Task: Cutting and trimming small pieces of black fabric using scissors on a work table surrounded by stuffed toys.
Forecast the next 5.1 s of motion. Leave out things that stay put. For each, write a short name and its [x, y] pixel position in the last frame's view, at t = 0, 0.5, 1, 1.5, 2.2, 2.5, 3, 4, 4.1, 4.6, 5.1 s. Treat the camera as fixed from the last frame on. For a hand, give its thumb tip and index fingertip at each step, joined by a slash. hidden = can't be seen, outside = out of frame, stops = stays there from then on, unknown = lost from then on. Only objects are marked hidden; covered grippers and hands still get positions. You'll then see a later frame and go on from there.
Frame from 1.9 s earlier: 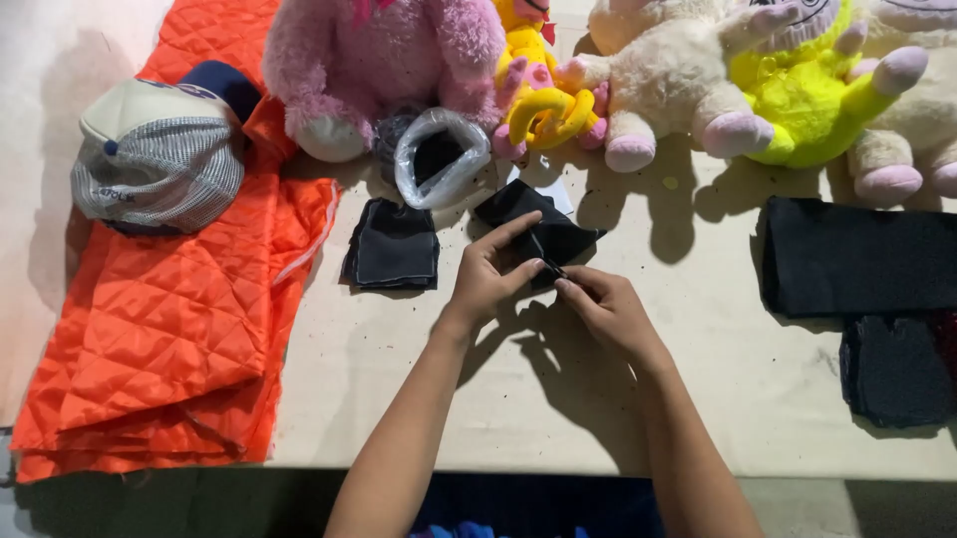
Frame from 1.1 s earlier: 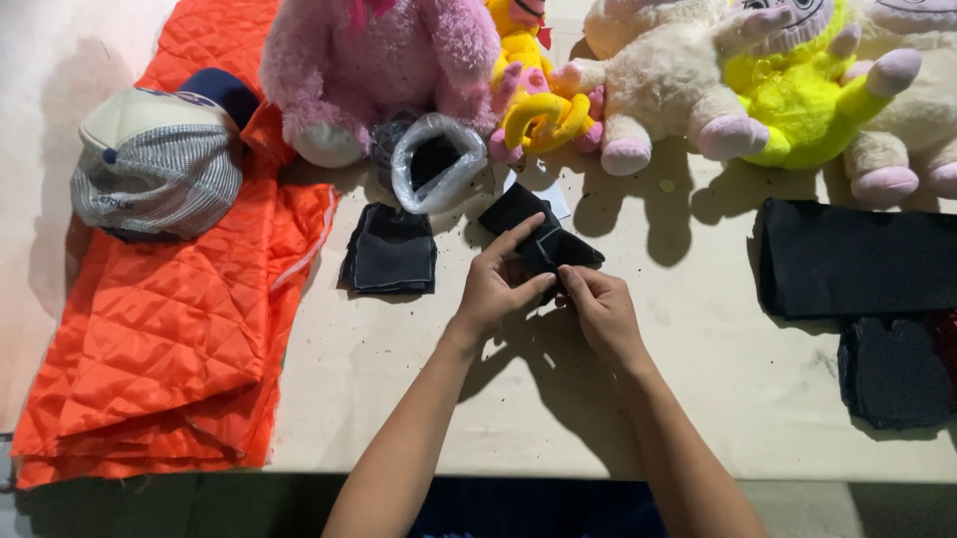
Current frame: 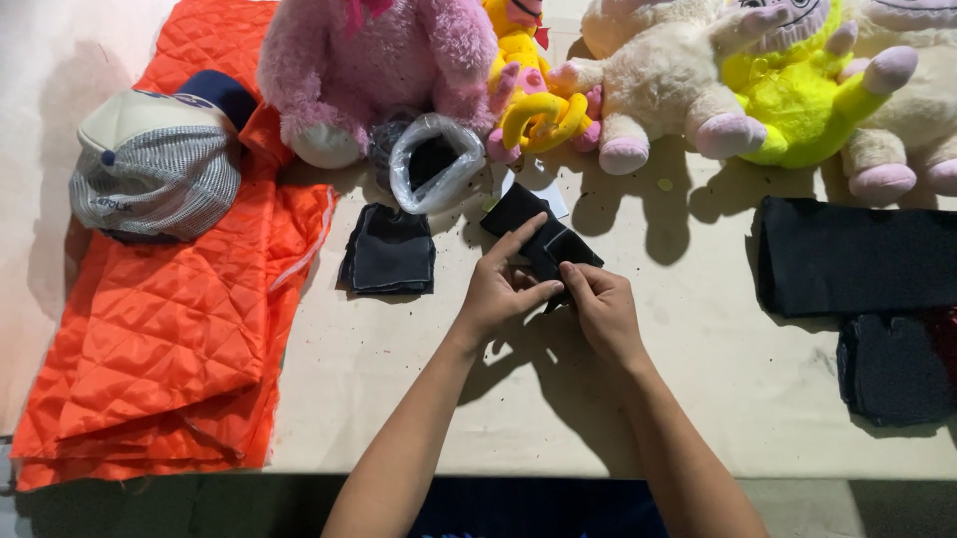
long black stitched fabric piece: [541, 242] [541, 241] [539, 240] [571, 260] [577, 293] [539, 317] [539, 319] [552, 313] [555, 314] [555, 311] [526, 307]
red-handled thread snips: hidden hidden hidden [638, 254] [642, 256] [612, 256] [606, 253] [640, 242] [647, 239] [642, 246] [609, 259]
left hand: [556, 287]/[540, 216] [557, 288]/[541, 218] [550, 283]/[529, 216] [583, 308]/[576, 249] [561, 288]/[544, 277] [549, 308]/[513, 267] [569, 261]/[543, 244] [576, 266]/[577, 220] [581, 273]/[584, 224] [584, 270]/[596, 245] [558, 253]/[554, 216]
right hand: [572, 264]/[553, 283] [571, 263]/[554, 282] [573, 261]/[558, 280] [599, 245]/[606, 257] [599, 262]/[614, 260] [571, 279]/[585, 260] [566, 270]/[574, 250] [603, 251]/[610, 229] [607, 246]/[615, 223] [614, 245]/[611, 216] [580, 271]/[582, 254]

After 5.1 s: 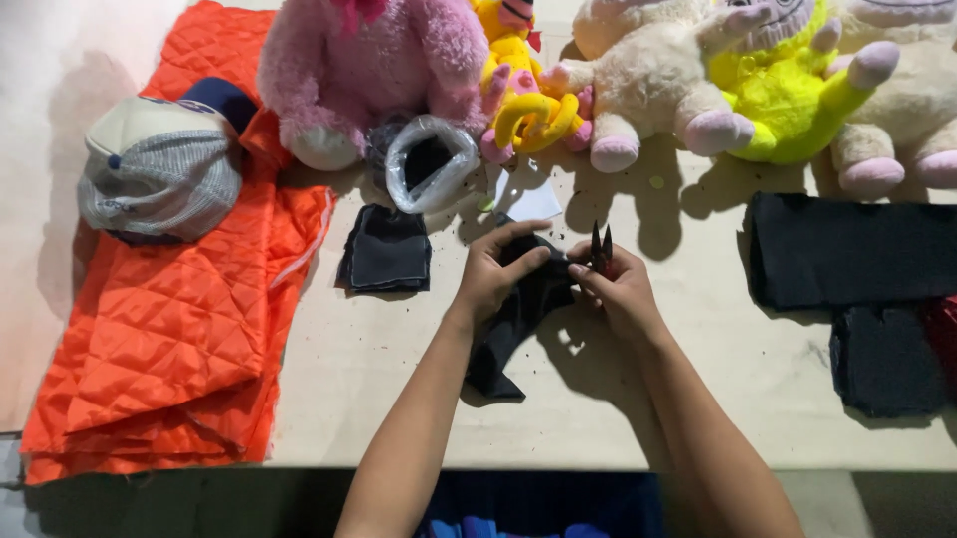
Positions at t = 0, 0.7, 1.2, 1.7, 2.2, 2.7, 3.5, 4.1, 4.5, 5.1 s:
red-handled thread snips: [601, 257] [591, 261] [584, 263] [574, 270] stops
left hand: [549, 250]/[545, 215] [554, 261]/[547, 217] [555, 265]/[545, 209] [559, 275]/[556, 213] [561, 275]/[553, 208] [565, 281]/[558, 211] [570, 287]/[558, 211] [577, 292]/[564, 212] [574, 288]/[557, 207] [580, 300]/[570, 214]
right hand: [573, 269]/[575, 253] [574, 267]/[572, 244] [579, 270]/[575, 257] [576, 267]/[568, 261] [574, 272]/[569, 269] stops

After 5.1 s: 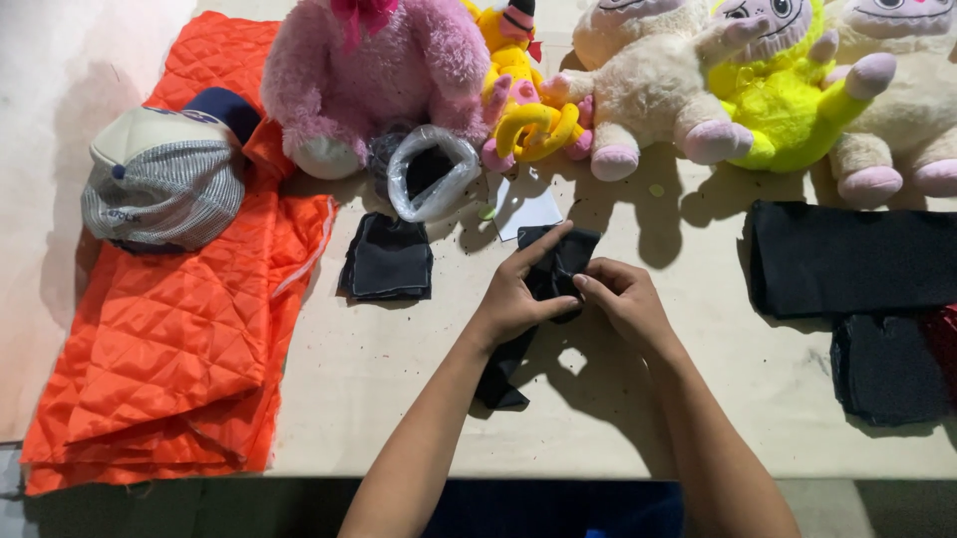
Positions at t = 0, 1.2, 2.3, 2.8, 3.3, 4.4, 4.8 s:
red-handled thread snips: [574, 278] [576, 274] [576, 275] [636, 256] [622, 258] hidden hidden
left hand: [581, 307]/[572, 222] [583, 309]/[566, 216] [578, 306]/[556, 208] [593, 317]/[579, 229] [551, 254]/[562, 235] [570, 284]/[562, 223] [571, 291]/[561, 221]
right hand: [579, 278]/[574, 279] [580, 274]/[575, 275] [584, 273]/[576, 273] [597, 262]/[600, 264] [606, 250]/[611, 236] [583, 270]/[577, 289] [579, 272]/[573, 287]

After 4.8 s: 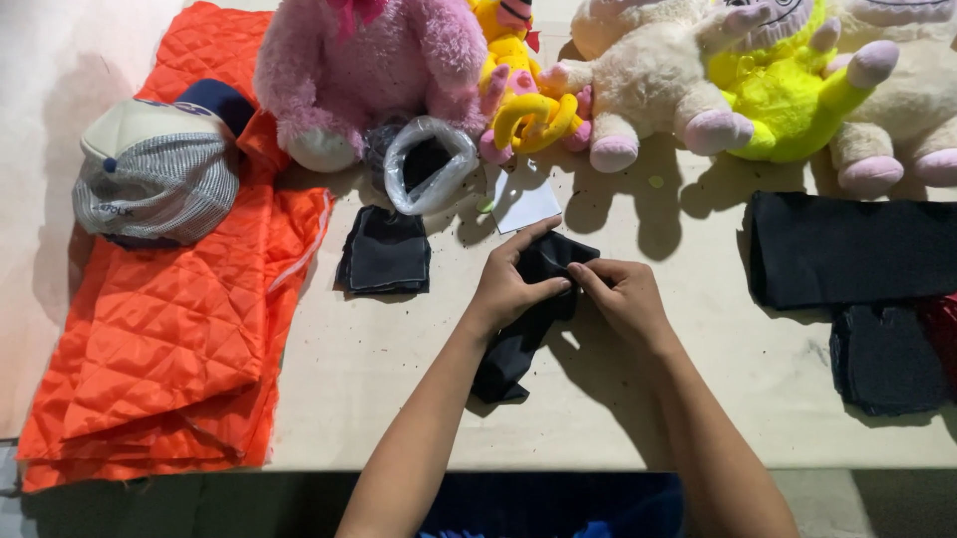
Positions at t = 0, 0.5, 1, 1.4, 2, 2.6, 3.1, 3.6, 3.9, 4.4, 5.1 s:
red-handled thread snips: hidden hidden hidden hidden hidden hidden hidden hidden hidden [608, 246] [629, 238]
left hand: [569, 284]/[558, 213] [570, 292]/[560, 214] [578, 297]/[565, 214] [578, 295]/[566, 211] [579, 293]/[563, 206] [584, 297]/[566, 205] [586, 305]/[574, 211] [587, 309]/[574, 215] [590, 313]/[578, 217] [578, 290]/[543, 193] [550, 248]/[564, 229]
right hand: [577, 265]/[571, 280] [574, 265]/[568, 280] [574, 265]/[569, 283] [574, 264]/[567, 279] [579, 265]/[570, 279] [579, 261]/[571, 277] [579, 265]/[570, 278] [579, 265]/[572, 278] [578, 267]/[571, 278] [599, 242]/[594, 252] [615, 235]/[630, 219]

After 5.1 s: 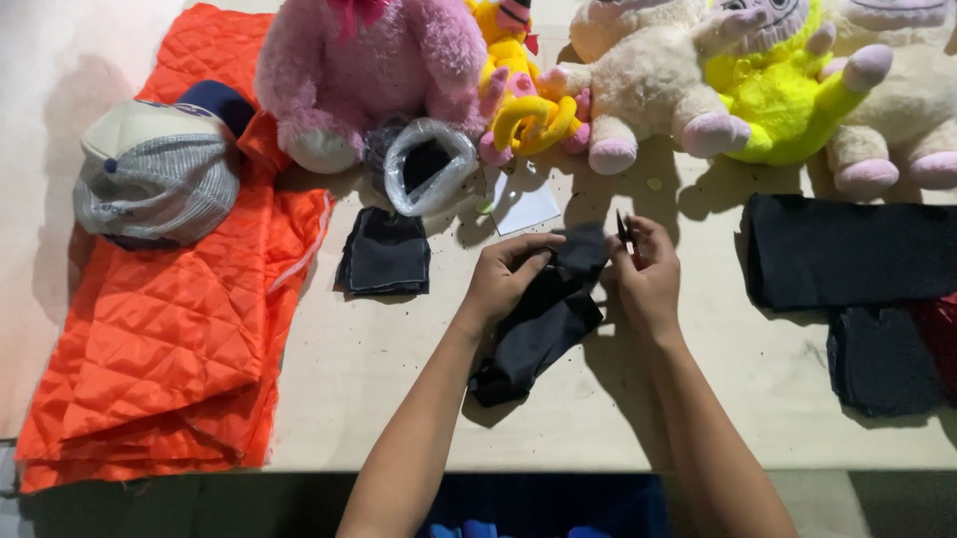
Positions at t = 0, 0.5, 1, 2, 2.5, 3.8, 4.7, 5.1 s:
red-handled thread snips: [627, 239] [566, 271] [559, 272] [555, 272] [555, 272] [596, 265] [590, 227] [563, 242]
left hand: [548, 249]/[561, 231] [556, 276]/[557, 235] [564, 287]/[565, 242] [571, 298]/[575, 247] [572, 300]/[576, 243] [522, 234]/[549, 222] [541, 245]/[542, 248] [521, 240]/[519, 240]
right hand: [612, 236]/[627, 220] [579, 265]/[581, 288] [575, 266]/[578, 295] [568, 267]/[567, 291] [568, 266]/[570, 294] [572, 275]/[585, 282] [567, 230]/[564, 216] [579, 232]/[545, 249]

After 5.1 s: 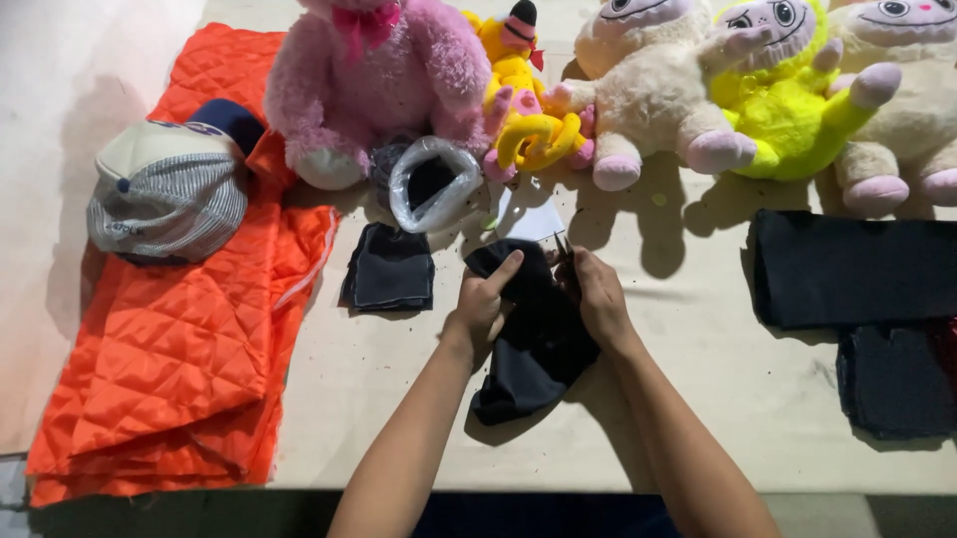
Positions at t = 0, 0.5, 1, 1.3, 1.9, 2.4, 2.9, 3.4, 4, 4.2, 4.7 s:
left hand: [524, 258]/[522, 257] [520, 250]/[519, 246] [540, 270]/[525, 260] [536, 268]/[519, 258] [535, 268]/[519, 256] [537, 270]/[522, 260] [509, 252]/[508, 241] [538, 269]/[525, 254] [539, 268]/[521, 258] [538, 268]/[522, 259] [531, 259]/[518, 249]
right hand: [583, 249]/[549, 265] [555, 262]/[546, 287] [558, 265]/[548, 288] [557, 263]/[552, 291] [558, 262]/[553, 293] [567, 258]/[561, 291] [576, 255]/[555, 275] [570, 257]/[559, 284] [568, 255]/[554, 282] [562, 264]/[550, 284] [538, 280]/[546, 274]

